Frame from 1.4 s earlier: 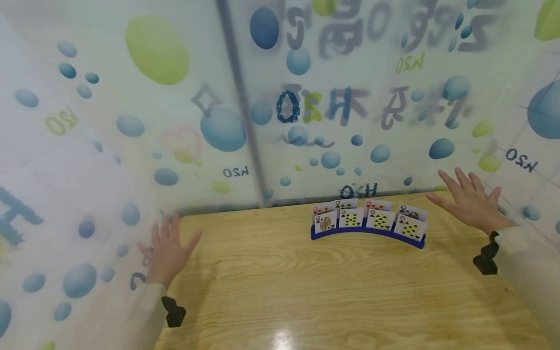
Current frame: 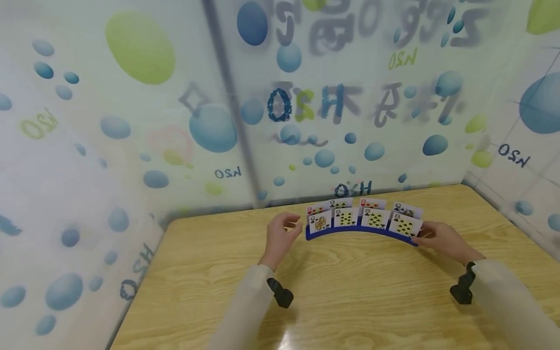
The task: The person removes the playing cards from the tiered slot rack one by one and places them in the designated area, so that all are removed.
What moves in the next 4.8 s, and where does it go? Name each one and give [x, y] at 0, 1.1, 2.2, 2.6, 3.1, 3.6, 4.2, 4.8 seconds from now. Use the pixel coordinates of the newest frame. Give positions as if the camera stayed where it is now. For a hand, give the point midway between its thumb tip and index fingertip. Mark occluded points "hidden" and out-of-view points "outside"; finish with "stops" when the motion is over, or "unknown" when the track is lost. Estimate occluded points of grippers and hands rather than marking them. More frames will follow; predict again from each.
queen of clubs playing card: [320, 223] [321, 223] [295, 228] [266, 232] [226, 233] [195, 239] [183, 254] [189, 259]
left hand: [296, 220] [309, 220] [281, 226] [252, 228] [211, 229] [179, 231] [172, 240] [176, 244]

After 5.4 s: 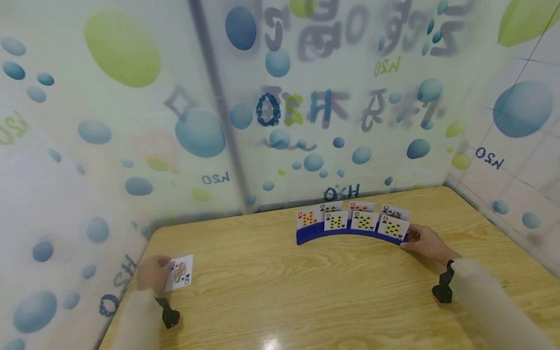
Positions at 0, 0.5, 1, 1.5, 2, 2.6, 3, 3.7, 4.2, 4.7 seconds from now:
ten of hearts playing card: [308, 218] [308, 218] [308, 218] [308, 218] [308, 218] [309, 218] [308, 218] [297, 216] [269, 221] [247, 230]
left hand: [164, 261] [165, 259] [196, 233] [252, 222] [289, 218] [297, 213] [295, 214] [284, 210] [255, 214] [233, 220]

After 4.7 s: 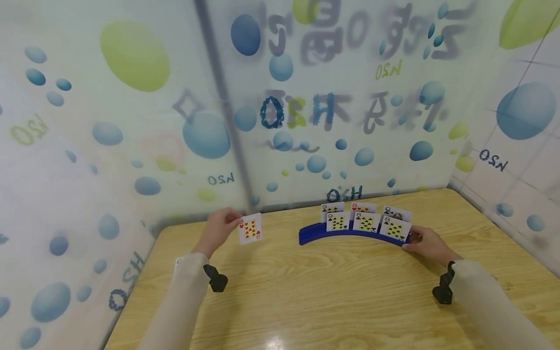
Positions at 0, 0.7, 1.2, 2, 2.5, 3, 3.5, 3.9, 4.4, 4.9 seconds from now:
ten of hearts playing card: [250, 228] [222, 249] [215, 261] stops
left hand: [237, 219] [208, 236] [201, 247] [203, 252] [203, 252] [207, 245] [249, 231] [289, 224] [319, 216] [325, 214]

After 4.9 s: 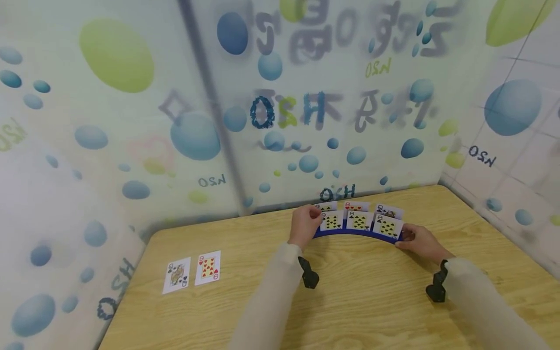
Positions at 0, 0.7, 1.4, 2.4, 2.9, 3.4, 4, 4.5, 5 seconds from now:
nine of spades playing card: [332, 221] [332, 223] [327, 223] [270, 227] [245, 242] [238, 257] stops
left hand: [318, 214] [321, 219] [313, 221] [256, 218] [231, 230] [223, 243] [223, 248] stops

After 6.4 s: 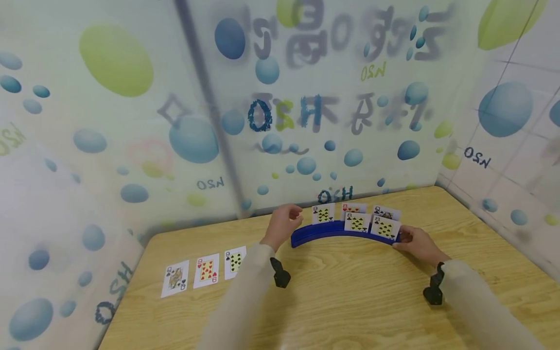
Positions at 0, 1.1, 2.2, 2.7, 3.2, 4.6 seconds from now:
ten of clubs playing card: [324, 214] [324, 216] [313, 212] [298, 213] [278, 219] [262, 252]
left hand: [298, 214] [312, 212] [299, 209] [284, 210] [264, 214] [247, 241]

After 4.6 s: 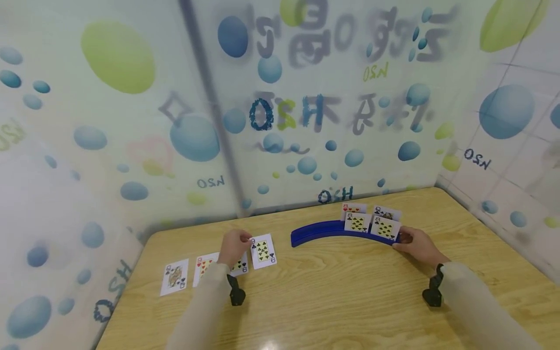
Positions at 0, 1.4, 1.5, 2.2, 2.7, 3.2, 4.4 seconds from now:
left hand: [247, 240] [255, 233] [260, 229] [317, 219] [337, 215] [346, 211] [349, 217]

